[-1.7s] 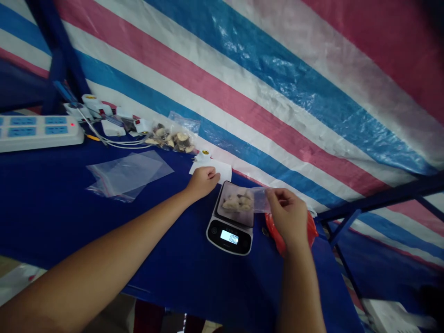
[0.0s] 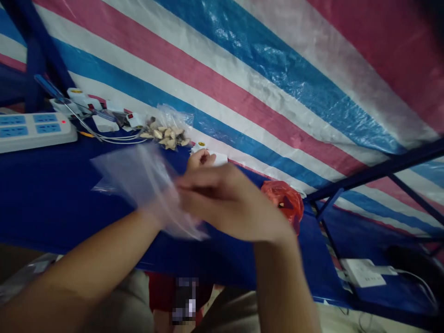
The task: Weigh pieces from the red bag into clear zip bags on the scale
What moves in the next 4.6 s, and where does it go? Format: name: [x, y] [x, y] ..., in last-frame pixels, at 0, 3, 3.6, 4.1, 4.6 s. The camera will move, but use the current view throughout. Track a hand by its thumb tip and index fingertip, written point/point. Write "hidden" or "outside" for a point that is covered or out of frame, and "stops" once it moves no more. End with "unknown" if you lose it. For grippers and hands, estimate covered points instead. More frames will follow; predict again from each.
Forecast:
clear zip bag: [151, 188] [255, 299] [261, 302] [271, 292] [271, 278]
handful of dried slices: hidden hidden hidden [285, 204] [318, 250]
right hand: [171, 195]/[177, 215] [280, 196]/[278, 199] unknown

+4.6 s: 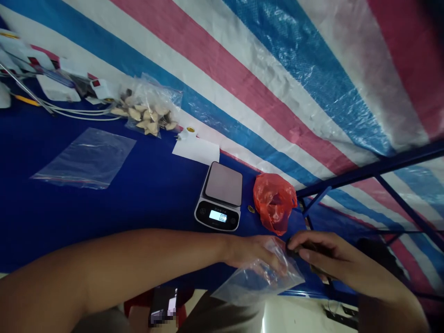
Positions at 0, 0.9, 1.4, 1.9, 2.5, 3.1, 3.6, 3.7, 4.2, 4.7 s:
clear zip bag: [259, 278] [256, 274] [256, 275] [297, 209] [231, 190] stops
handful of dried slices: [311, 252] [279, 242] [252, 281] [238, 230] [225, 181] stops
left hand: [287, 279]/[291, 261] [279, 268]/[293, 269] [281, 263]/[288, 271] [285, 234]/[307, 207] [202, 148]/[191, 157] [204, 150]/[192, 158] stops
right hand: [300, 254]/[290, 252] [271, 230]/[279, 247] [275, 229]/[278, 246] [264, 208]/[263, 216] [268, 203]/[269, 197] [269, 199]/[266, 198] [265, 206]/[262, 207] [265, 208]/[263, 207] [255, 209]/[256, 215] [250, 210]/[254, 216]

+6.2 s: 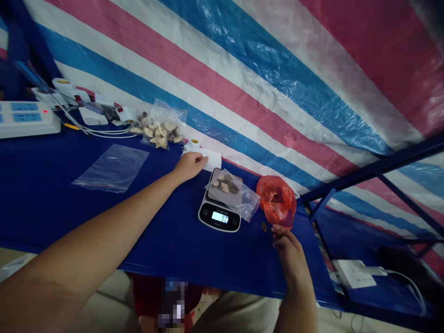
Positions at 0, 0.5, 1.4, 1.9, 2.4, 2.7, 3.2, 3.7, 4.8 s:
pale dried slice: hidden [258, 237] [260, 233] [264, 217] hidden hidden hidden hidden hidden
right hand: [277, 239]/[273, 228] [266, 235]/[266, 230] [261, 236]/[263, 241] [264, 218]/[266, 219] [267, 223]/[268, 234] [273, 228]/[284, 253] [269, 226]/[277, 248] [266, 225]/[274, 246] [251, 188]/[254, 199]

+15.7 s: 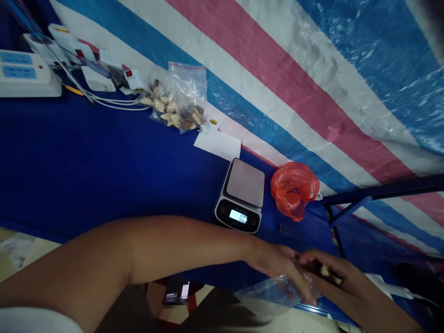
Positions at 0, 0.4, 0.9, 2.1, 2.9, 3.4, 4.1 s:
clear zip bag: [274, 296] [275, 296] [274, 292] [287, 259] [249, 186] stops
handful of dried slices: [327, 273] [320, 260] [262, 300] [280, 263] [249, 179] stops
pale dried slice: hidden hidden hidden hidden [283, 225] [276, 218] [253, 198]
left hand: [305, 315]/[316, 299] [306, 311]/[315, 297] [305, 304]/[311, 291] [338, 285]/[352, 265] [231, 148]/[214, 152] [229, 150]/[216, 151] [233, 154]/[219, 153]
right hand: [303, 272]/[297, 269] [297, 253]/[297, 264] [298, 255]/[293, 258] unknown

